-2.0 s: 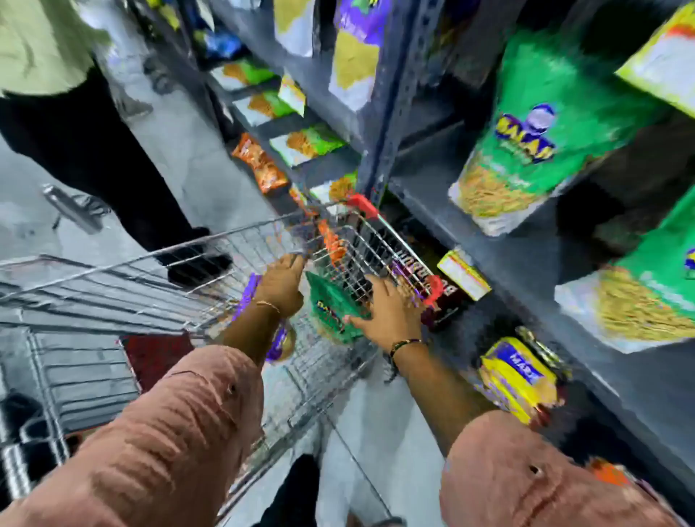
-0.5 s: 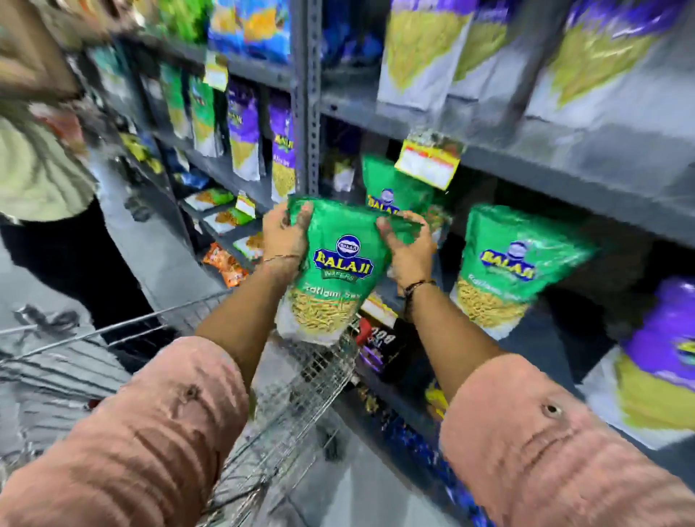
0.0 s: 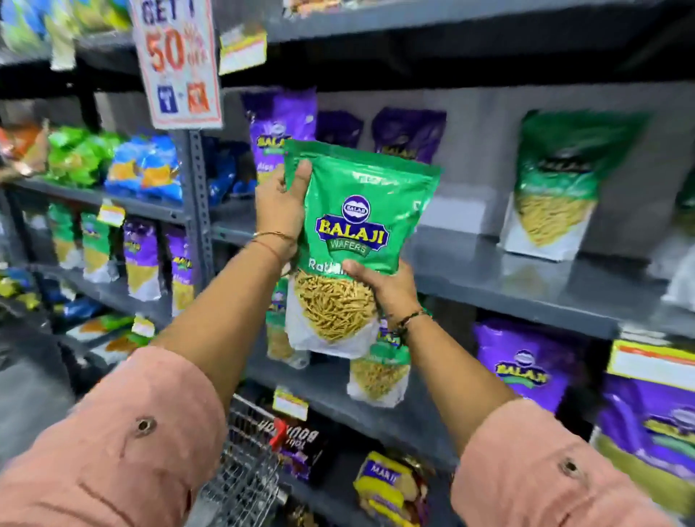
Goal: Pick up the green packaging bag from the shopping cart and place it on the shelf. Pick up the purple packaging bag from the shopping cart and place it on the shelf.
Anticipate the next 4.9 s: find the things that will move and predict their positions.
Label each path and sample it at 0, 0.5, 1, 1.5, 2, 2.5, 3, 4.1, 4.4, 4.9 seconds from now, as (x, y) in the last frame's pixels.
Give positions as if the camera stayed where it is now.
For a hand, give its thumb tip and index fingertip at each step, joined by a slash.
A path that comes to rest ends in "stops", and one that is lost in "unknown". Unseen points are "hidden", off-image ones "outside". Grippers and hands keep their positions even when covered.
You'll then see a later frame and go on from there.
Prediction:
green Balaji Ratlami Sev bag: (347, 248) (556, 158) (613, 195) (598, 190) (587, 193) stops
purple Balaji Aloo Sev bag: outside outside outside outside outside outside outside (142, 411) (195, 298) (352, 175)
left hand: (309, 157)/(315, 170) (530, 234)/(515, 196) (600, 250)/(566, 221) (577, 240)/(528, 211) (361, 235)/(345, 230) (124, 423)/(113, 417) outside (121, 408)/(125, 413) (169, 289)/(172, 298) (328, 154)/(324, 165)
right hand: (340, 271)/(353, 255) (551, 168)/(570, 156) (592, 248)/(636, 234) (577, 231)/(632, 221) (382, 225)/(397, 211) (170, 418)/(184, 396) outside/(134, 518) (161, 427)/(175, 399) (210, 353)/(230, 295) (337, 214)/(373, 175)

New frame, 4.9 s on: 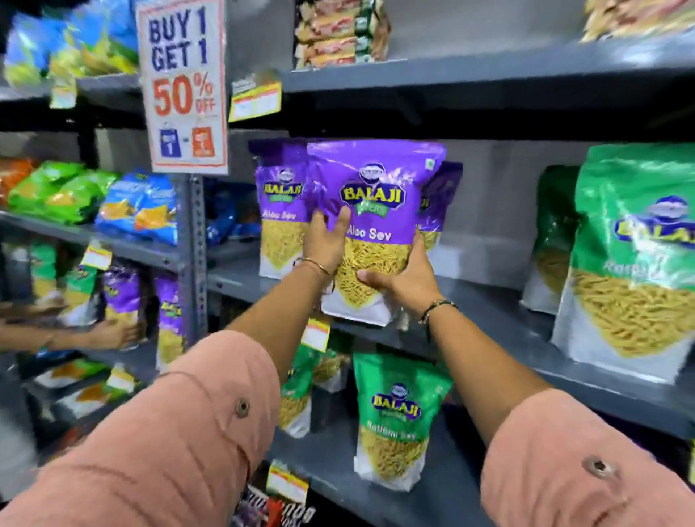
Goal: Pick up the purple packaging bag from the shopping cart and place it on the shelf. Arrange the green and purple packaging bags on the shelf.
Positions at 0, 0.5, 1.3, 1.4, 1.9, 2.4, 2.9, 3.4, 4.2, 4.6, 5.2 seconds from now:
green Balaji Ratlami Sev bag: (635, 261) (635, 261) (635, 261) (635, 261) (635, 261) (635, 261) (636, 257) (611, 253) (608, 255) (607, 252) (617, 254)
purple Balaji Aloo Sev bag: (370, 230) (393, 232) stops
left hand: (348, 209)/(340, 219) (376, 228)/(367, 224) (415, 284)/(357, 244) (413, 293)/(357, 246) (406, 293)/(357, 247) (542, 262)/(491, 223) (631, 344)/(598, 264) (608, 338)/(580, 261) (635, 341)/(553, 262) (632, 343)/(557, 261) (487, 263)/(444, 229)
right hand: (356, 275)/(395, 231) (380, 271)/(417, 242) (428, 198)/(445, 195) (409, 240)/(423, 234) (398, 269)/(404, 254) (571, 240)/(606, 200) (633, 345)/(694, 279) (632, 346)/(666, 273) outside outside (586, 242)/(687, 208)

